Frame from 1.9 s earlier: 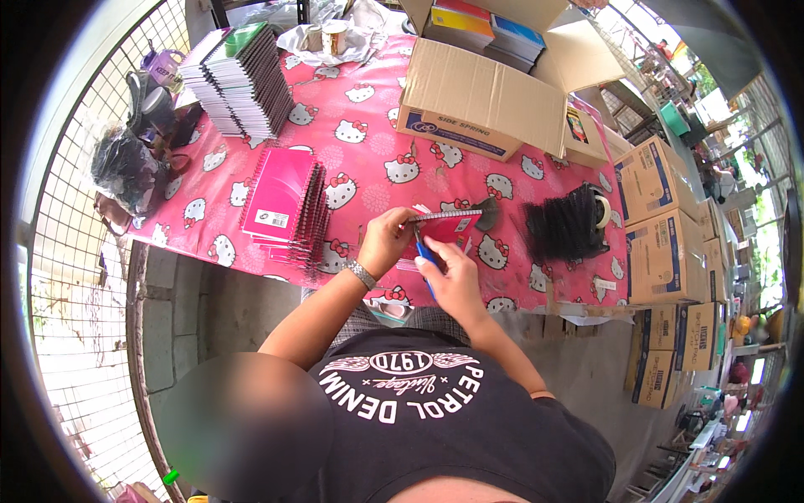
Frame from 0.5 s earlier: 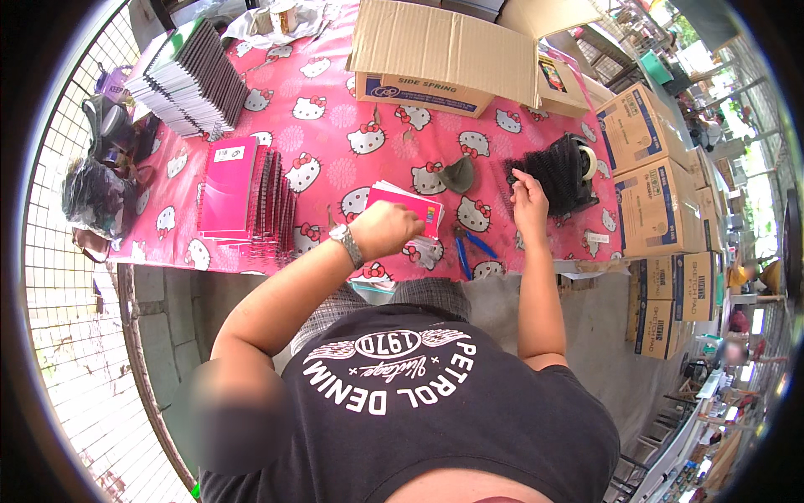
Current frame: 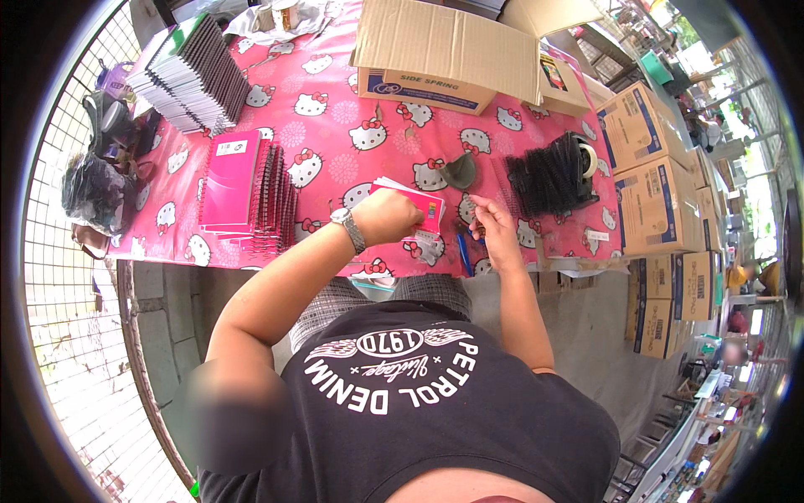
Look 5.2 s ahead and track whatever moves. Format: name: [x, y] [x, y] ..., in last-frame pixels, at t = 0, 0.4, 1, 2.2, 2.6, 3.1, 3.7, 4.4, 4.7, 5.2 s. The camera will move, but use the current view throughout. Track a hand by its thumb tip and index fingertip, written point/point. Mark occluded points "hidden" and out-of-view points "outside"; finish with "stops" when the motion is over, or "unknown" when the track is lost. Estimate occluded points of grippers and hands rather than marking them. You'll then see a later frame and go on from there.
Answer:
dark green pad: [460, 172] [460, 172] [460, 172] [460, 172] [460, 172] [460, 172] [457, 174] [448, 200] [447, 202] [437, 200]
black spiral coil: [476, 214] [471, 218] [446, 215] [453, 215] [452, 216] [448, 213] [438, 212] [428, 212] [422, 205] [416, 204]
left hand: [409, 234]/[410, 224] [409, 222]/[413, 214] [422, 203]/[427, 191] [426, 210]/[425, 199] [425, 214]/[427, 202] [424, 213]/[430, 199] [428, 223]/[430, 208] [415, 214]/[410, 194] [415, 214]/[411, 192] [401, 208]/[402, 186]
right hand: [477, 209]/[469, 199] [478, 209]/[469, 201] [450, 221]/[441, 201] [451, 214]/[448, 199] [448, 221]/[447, 204] [447, 222]/[444, 207] [457, 175]/[460, 163] [461, 204]/[440, 192] [467, 205]/[449, 197] [446, 209]/[436, 185]

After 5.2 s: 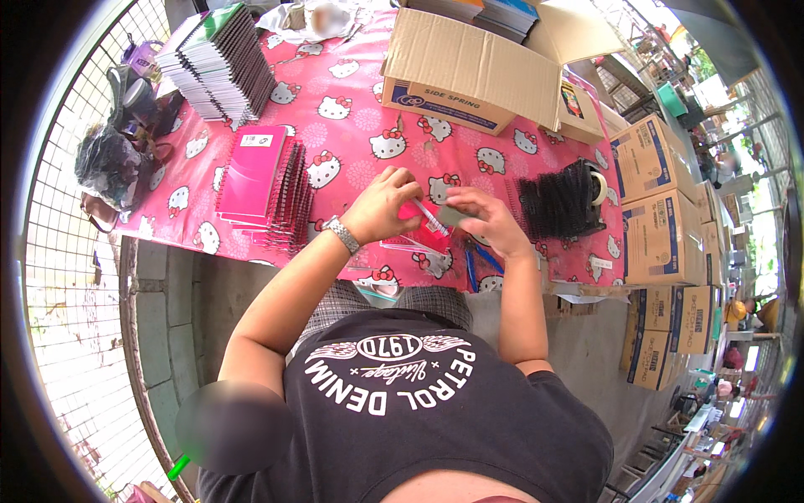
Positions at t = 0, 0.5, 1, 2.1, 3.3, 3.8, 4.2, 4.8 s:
blue-handled pliers: [474, 258] [474, 258] [474, 258] [459, 241] [426, 230] [458, 240] [506, 265] [506, 265]
dark green pad: [452, 215] [450, 196] [445, 203] [477, 199] stops
pink notebook: [421, 224] [423, 225] [425, 226] [431, 216] [432, 198] [428, 175] [258, 174] [251, 169]
black spiral coil: [431, 218] [431, 212] [435, 215] [438, 193] [434, 182] [434, 171] hidden hidden
left hand: [416, 220]/[420, 198] [410, 213]/[411, 195] [417, 215]/[420, 194] [408, 203]/[404, 194] [401, 201]/[403, 196] [392, 187]/[393, 167] [295, 134]/[298, 97] [416, 250]/[422, 240]
right hand: [461, 225]/[452, 200] [463, 211]/[446, 186] [455, 208]/[442, 190] [453, 247]/[467, 221] [418, 238]/[428, 208] [453, 244]/[452, 223] [505, 218]/[517, 208] [530, 217]/[531, 198]

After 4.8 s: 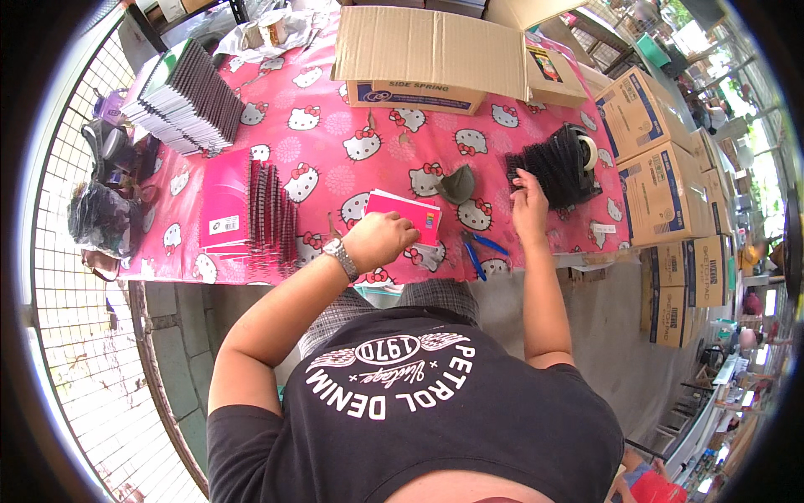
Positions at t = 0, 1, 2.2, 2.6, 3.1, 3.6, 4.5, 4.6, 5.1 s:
dark green pad: [456, 185] [456, 185] [456, 185] [456, 185] [456, 185] [453, 216] [456, 208] [445, 206] [442, 192]
pink notebook: [406, 219] [409, 216] [410, 214] [409, 215] [413, 219] [416, 224] [420, 228] [420, 223] [421, 220]
black spiral coil: [514, 182] [443, 240] [460, 211] [457, 219] [446, 218] [435, 225] [435, 221] [434, 216] [429, 212]
left hand: [406, 246]/[411, 234] [406, 242]/[404, 235] [427, 214]/[428, 203] [424, 217]/[427, 205] [428, 224]/[430, 212] [423, 229]/[413, 211] [424, 226]/[420, 205] [421, 222]/[417, 202] [403, 210]/[404, 194]
right hand: [521, 192]/[518, 173] [451, 242]/[445, 232] [456, 210]/[453, 197] [448, 224]/[448, 210] [449, 218]/[444, 207] [468, 225]/[446, 206] [471, 221]/[447, 200] [459, 221]/[438, 204] [453, 207]/[432, 188]

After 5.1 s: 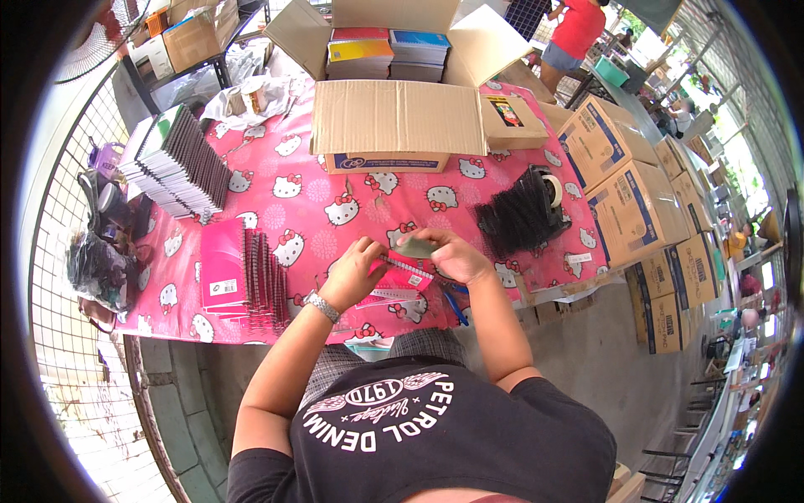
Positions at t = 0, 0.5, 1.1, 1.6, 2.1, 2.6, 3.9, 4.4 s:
blue-handled pliers: [454, 299] [447, 297] [379, 290] [395, 290] [451, 306] stops
dark green pad: [416, 248] [442, 239] stops
pink notebook: [401, 275] [398, 264] [403, 258] [385, 237] [218, 260] stops
black spiral coil: [407, 267] [397, 242] [397, 246] [390, 232] hidden hidden hidden hidden
black spiral coil: hidden hidden hidden hidden hidden [488, 228] [418, 262] [418, 260]
left hand: [383, 267]/[383, 253] [371, 253]/[367, 249] [373, 262]/[368, 248] [350, 258]/[352, 243] [201, 284]/[188, 281] [400, 303]/[406, 287] [394, 277]/[393, 269] [395, 276]/[392, 268]
right hand: [427, 260]/[407, 245] [442, 297]/[455, 271] [395, 293]/[399, 263] [407, 288]/[402, 274] [476, 241]/[486, 237] [492, 232]/[497, 218] [419, 272]/[413, 262] [417, 267]/[414, 254]

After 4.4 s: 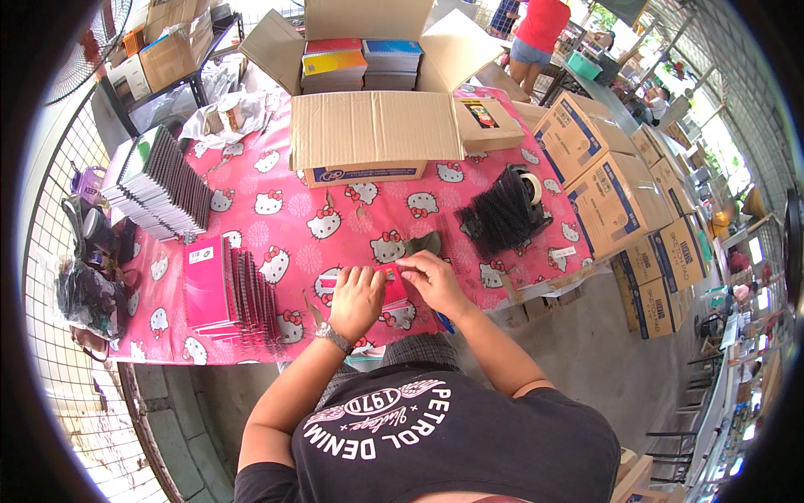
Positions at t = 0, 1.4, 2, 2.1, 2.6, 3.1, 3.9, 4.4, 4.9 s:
blue-handled pliers: [443, 322] [443, 322] [443, 322] [443, 322] [443, 322] [443, 322] [443, 322] [432, 307] [351, 307]
dark green pad: [426, 243] [426, 243] [397, 276] [406, 273] [393, 275] [392, 266] [386, 247] [415, 242] [415, 242]
black spiral coil: [403, 269] [401, 269] [387, 288] [386, 287] [384, 285] [383, 281] [375, 273] [375, 265] [379, 260]
left hand: [382, 286]/[378, 278] [388, 289]/[388, 276] [379, 296]/[371, 283] [382, 298]/[374, 284] [380, 296]/[372, 277] [367, 291]/[365, 274] [353, 278]/[350, 268] [352, 271]/[346, 262] [354, 278]/[350, 274]
right hand: [403, 275]/[399, 263] [406, 263]/[403, 254] [409, 287]/[383, 270] [413, 283]/[386, 267] [405, 286]/[387, 274] [409, 271]/[380, 262] [383, 253]/[380, 233] [431, 311]/[442, 286] [375, 306]/[379, 277]

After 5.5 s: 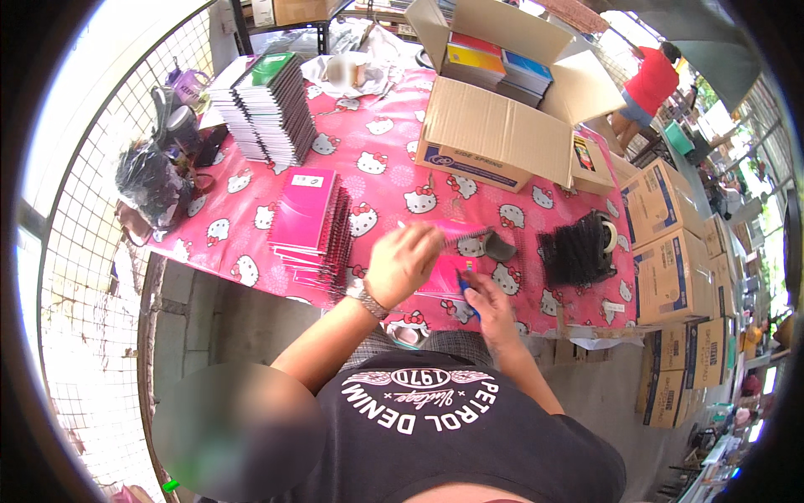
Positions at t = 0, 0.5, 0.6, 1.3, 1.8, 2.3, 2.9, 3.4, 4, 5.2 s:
blue-handled pliers: [466, 287] [507, 302] stops
pink notebook: [446, 233] [304, 208] [304, 208] hidden hidden hidden hidden hidden hidden hidden
stack of pink spiral notebooks: hidden [309, 217] [308, 217] [376, 197] [488, 249] [482, 263] [478, 260] [478, 245] [373, 186] [389, 182]
left hand: [431, 248]/[435, 232] [311, 163]/[306, 133] [284, 163]/[290, 166] [378, 174]/[372, 160] [483, 280]/[463, 213] [482, 297]/[460, 219] [477, 297]/[457, 236] [483, 275]/[453, 227] [382, 163]/[374, 162] [345, 144]/[336, 140]
right hand: [468, 289]/[464, 276] [446, 250]/[456, 228] [404, 229]/[404, 209] [392, 201]/[407, 172] [477, 291]/[513, 226] [473, 298]/[509, 235] [483, 300]/[523, 222] [476, 286]/[491, 232] [378, 174]/[382, 184] [403, 190]/[414, 186]

